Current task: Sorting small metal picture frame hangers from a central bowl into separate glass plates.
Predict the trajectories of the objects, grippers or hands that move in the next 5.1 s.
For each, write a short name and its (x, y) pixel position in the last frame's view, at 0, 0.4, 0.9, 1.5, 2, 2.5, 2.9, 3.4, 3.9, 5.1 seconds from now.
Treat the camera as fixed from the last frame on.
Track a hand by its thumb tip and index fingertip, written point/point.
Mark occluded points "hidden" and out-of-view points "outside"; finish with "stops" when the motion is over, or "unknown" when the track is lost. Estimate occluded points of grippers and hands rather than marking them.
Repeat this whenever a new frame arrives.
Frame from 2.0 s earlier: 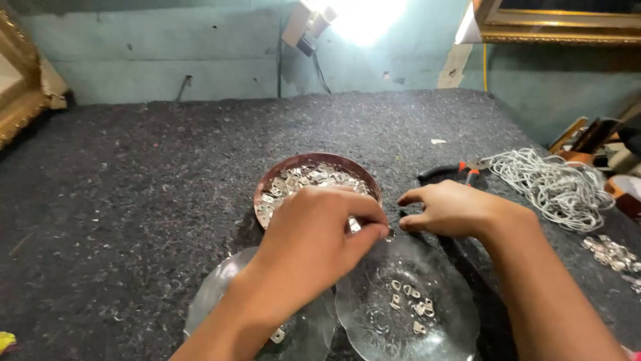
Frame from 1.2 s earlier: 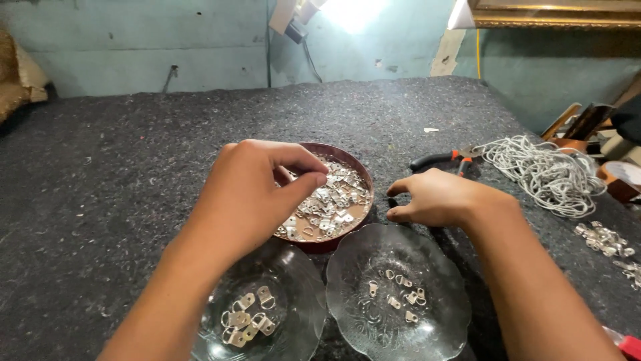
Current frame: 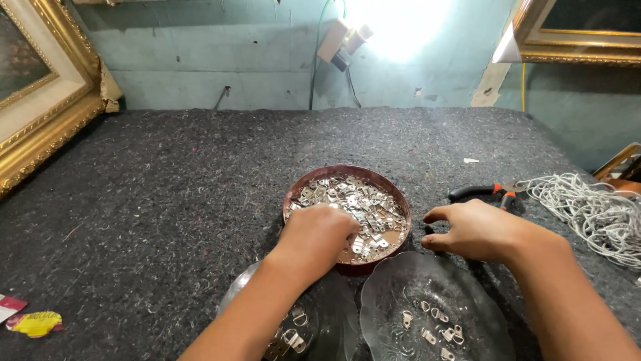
left hand: (326, 238)/(337, 249) (299, 185)/(305, 184) (278, 173)/(261, 146) (282, 170)/(265, 147) (285, 177)/(286, 164) (298, 187)/(299, 179) (295, 186)/(297, 180) (296, 187)/(298, 181) (295, 186)/(297, 182) (360, 176)/(358, 184)
right hand: (421, 241)/(424, 221) (420, 238)/(425, 220) (387, 216)/(381, 214) (341, 224)/(341, 222) (341, 221)/(339, 218) (340, 210)/(331, 204) (326, 237)/(337, 226) (322, 213)/(328, 211) (325, 231)/(338, 229) (366, 169)/(371, 194)

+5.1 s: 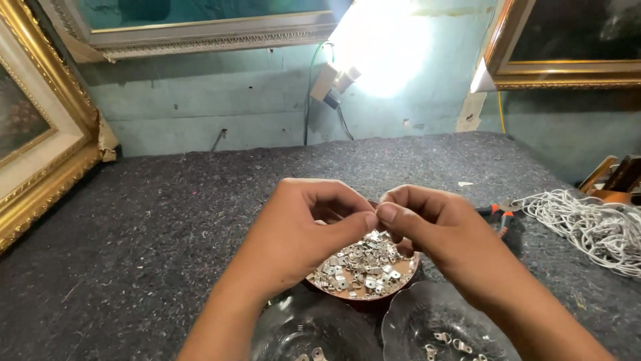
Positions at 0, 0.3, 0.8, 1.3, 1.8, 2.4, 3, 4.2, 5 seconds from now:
left hand: (378, 218)/(376, 225) (361, 203)/(363, 214) (363, 204)/(363, 211) (361, 203)/(361, 212) (367, 208)/(371, 210) (374, 215)/(378, 207) (375, 213)/(374, 211) (370, 208)/(361, 222) (367, 207)/(359, 222)
right hand: (379, 208)/(386, 231) (389, 205)/(377, 209) (381, 204)/(374, 199) (374, 218)/(396, 193) (380, 215)/(396, 195) (380, 229)/(390, 203) (377, 228)/(376, 200) (382, 215)/(375, 228) (377, 211)/(374, 225)

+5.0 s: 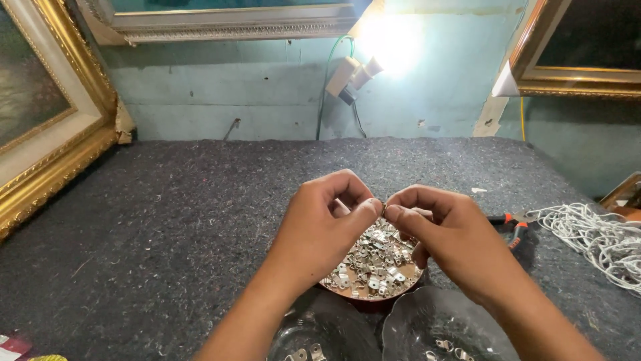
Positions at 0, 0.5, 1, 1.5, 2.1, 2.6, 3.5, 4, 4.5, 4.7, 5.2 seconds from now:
left hand: (378, 204)/(369, 220) (380, 205)/(374, 219) (380, 212)/(374, 225) (370, 197)/(373, 210) (379, 199)/(381, 218) (391, 221)/(378, 211) (382, 202)/(384, 208) (374, 203)/(385, 207) (386, 210)/(388, 213) (387, 207)/(386, 214) (383, 201)/(384, 210)
right hand: (388, 209)/(384, 224) (387, 206)/(384, 225) (390, 208)/(399, 219) (414, 185)/(397, 198) (390, 203)/(381, 219) (394, 206)/(389, 212) (391, 206)/(391, 212) (393, 205)/(390, 212) (393, 208)/(397, 218) (393, 204)/(395, 218) (390, 203)/(392, 218)

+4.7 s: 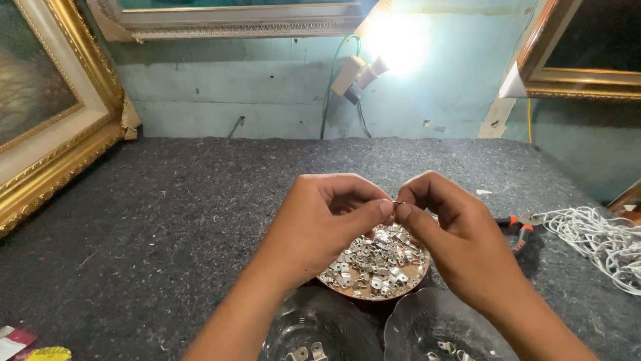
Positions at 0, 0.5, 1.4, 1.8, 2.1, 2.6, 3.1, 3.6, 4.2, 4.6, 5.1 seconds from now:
small silver D-ring hanger: (396, 205) (391, 202) (391, 197) (391, 194) (388, 200) (420, 251) (454, 304) (443, 347) stops
left hand: (392, 206)/(392, 214) (388, 200)/(390, 209) (396, 196)/(398, 217) (379, 188)/(388, 205) (382, 197)/(386, 206) (402, 226)/(400, 238) (464, 299)/(466, 309) (435, 247)/(434, 255) (388, 208)/(388, 215) (362, 187)/(362, 196) (368, 203)/(369, 201)
right hand: (399, 204)/(400, 218) (396, 202)/(397, 218) (401, 203)/(397, 220) (400, 194)/(397, 214) (394, 203)/(387, 224) (430, 255)/(433, 239) (439, 257)/(436, 251) (437, 254)/(436, 248) (438, 253)/(437, 245) (443, 244)/(433, 240) (449, 242)/(443, 230)

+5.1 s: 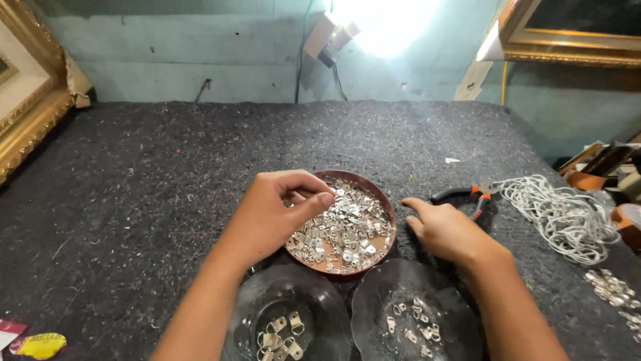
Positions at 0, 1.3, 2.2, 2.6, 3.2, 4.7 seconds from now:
left hand: (332, 199)/(334, 194) (325, 191)/(328, 199) (332, 197)/(333, 207) (346, 205)/(345, 199) (331, 193)/(329, 196) (329, 193)/(330, 190)
right hand: (411, 218)/(407, 204) (372, 212)/(369, 210) (370, 214)/(371, 211) (355, 194)/(357, 207) (370, 215)/(371, 220) (369, 233)/(366, 231)

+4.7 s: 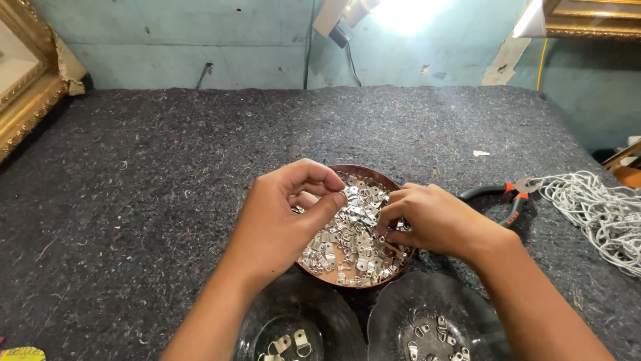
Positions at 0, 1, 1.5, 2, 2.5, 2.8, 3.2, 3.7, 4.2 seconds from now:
small silver D-ring hanger: hidden hidden (373, 176) (367, 184) (363, 189) (361, 197) (359, 200) (363, 194) (374, 203)
left hand: (343, 198)/(345, 194) (341, 192)/(344, 195) (351, 191)/(344, 191) (354, 193)/(348, 191) (354, 199)/(355, 191) (356, 204)/(362, 191) (354, 202)/(359, 197) (359, 196)/(363, 197) (367, 207)/(373, 201)
right hand: (387, 239)/(384, 238) (375, 207)/(378, 212) (386, 175)/(378, 167) (379, 182)/(374, 177) (378, 185)/(372, 179) (373, 193)/(369, 180) (365, 193)/(369, 182) (356, 215)/(377, 196) (367, 221)/(383, 201)

